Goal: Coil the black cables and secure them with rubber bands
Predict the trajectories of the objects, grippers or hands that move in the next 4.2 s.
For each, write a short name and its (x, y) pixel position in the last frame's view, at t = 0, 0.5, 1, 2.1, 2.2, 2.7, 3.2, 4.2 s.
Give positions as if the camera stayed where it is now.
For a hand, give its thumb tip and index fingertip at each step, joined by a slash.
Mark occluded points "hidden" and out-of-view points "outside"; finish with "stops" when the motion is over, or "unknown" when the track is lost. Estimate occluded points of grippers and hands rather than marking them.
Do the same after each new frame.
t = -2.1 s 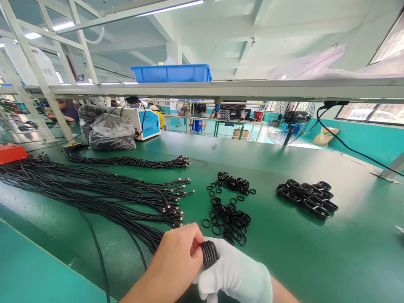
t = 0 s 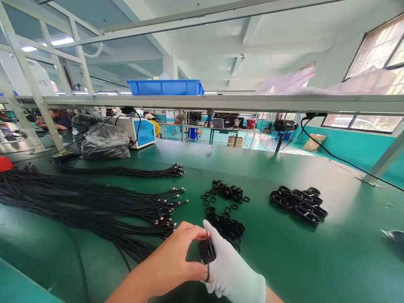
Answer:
black USB cable: (207, 251) (211, 244) (219, 258) (206, 247) (203, 249) (204, 256) (203, 242) (203, 250)
black rubber band: (208, 259) (202, 243) (209, 274) hidden hidden hidden hidden hidden
left hand: (203, 273)/(211, 238) (199, 253)/(200, 257) (201, 272)/(209, 297) (204, 236)/(211, 228) (203, 231)/(207, 229) (212, 233)/(204, 235) (206, 246)/(199, 250) (194, 235)/(201, 226)
right hand: (197, 271)/(208, 224) (203, 263)/(201, 243) (214, 301)/(203, 251) (213, 233)/(195, 246) (208, 238)/(192, 244) (207, 231)/(194, 241) (192, 261)/(196, 243) (205, 254)/(193, 243)

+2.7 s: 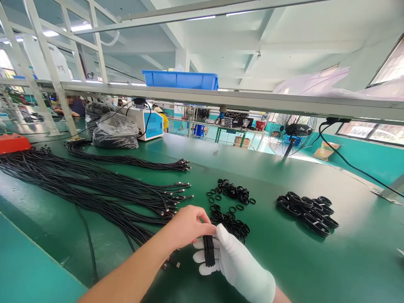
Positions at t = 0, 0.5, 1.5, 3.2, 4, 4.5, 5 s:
black USB cable: (209, 250) (210, 237) (209, 245) (317, 206) hidden hidden hidden
black USB cable: hidden hidden hidden hidden hidden (129, 227) (205, 252)
left hand: (219, 229)/(210, 230) (212, 241)/(205, 244) (199, 228)/(207, 221) (202, 226)/(202, 233) (108, 210)/(109, 211) (121, 215)/(126, 219) (195, 247)/(202, 245)
right hand: (214, 227)/(199, 234) (199, 254)/(202, 237) (212, 248)/(200, 236) (317, 189)/(318, 189) (211, 241)/(210, 228) (216, 239)/(213, 226) (196, 286)/(190, 291)

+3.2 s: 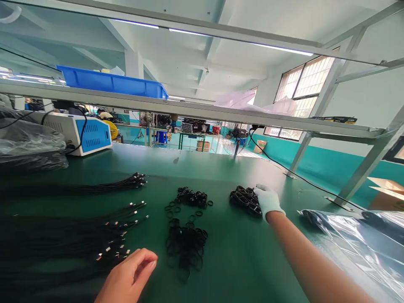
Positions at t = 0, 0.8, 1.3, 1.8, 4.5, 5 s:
black USB cable: hidden hidden outside outside (205, 249) (191, 281)
left hand: (153, 261)/(154, 269) outside outside outside/(142, 298) unknown
right hand: (252, 185)/(253, 184) (162, 279)/(163, 260) (167, 273)/(166, 256) outside (201, 225)/(195, 231) (189, 286)/(158, 271)

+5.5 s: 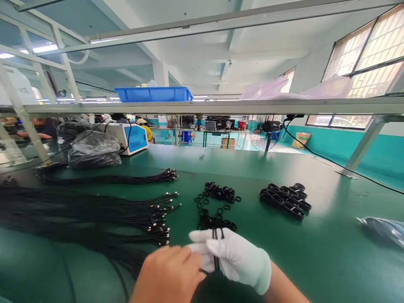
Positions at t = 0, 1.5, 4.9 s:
black USB cable: (217, 249) (207, 257) (198, 274)
left hand: (196, 265)/(194, 269) (184, 250)/(189, 262) (190, 261)/(202, 273)
right hand: (215, 247)/(201, 246) (209, 241)/(192, 233) (184, 287)/(179, 254)

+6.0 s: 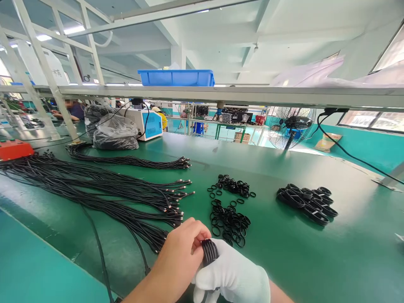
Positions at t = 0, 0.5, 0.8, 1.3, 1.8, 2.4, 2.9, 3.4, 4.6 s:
black USB cable: (210, 255) (217, 249) (248, 220) (235, 225) (224, 233) (217, 245) (223, 234) (227, 251) (214, 240)
black rubber band: (215, 231) (215, 231) (215, 231) (222, 228) (212, 242) (220, 254) (213, 236) (217, 262) hidden
left hand: (197, 247)/(209, 247) (201, 237)/(205, 230) (207, 229)/(211, 230) (221, 225)/(217, 235) (207, 246)/(207, 253) (219, 270)/(224, 239) (204, 233)/(209, 240) (208, 261)/(214, 282) (215, 225)/(215, 220)
right hand: (196, 288)/(191, 276) (208, 261)/(207, 250) (239, 210)/(239, 211) (223, 232)/(224, 222) (220, 244)/(224, 236) (208, 268)/(215, 216) (213, 251)/(213, 237) (221, 281)/(211, 238) (221, 221)/(203, 231)

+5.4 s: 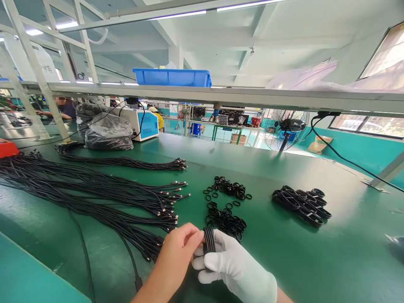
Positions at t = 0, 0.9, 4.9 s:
left hand: (204, 236)/(203, 243) (193, 235)/(207, 235) (133, 221)/(137, 213)
right hand: (204, 261)/(201, 244) (201, 279)/(195, 248) unknown

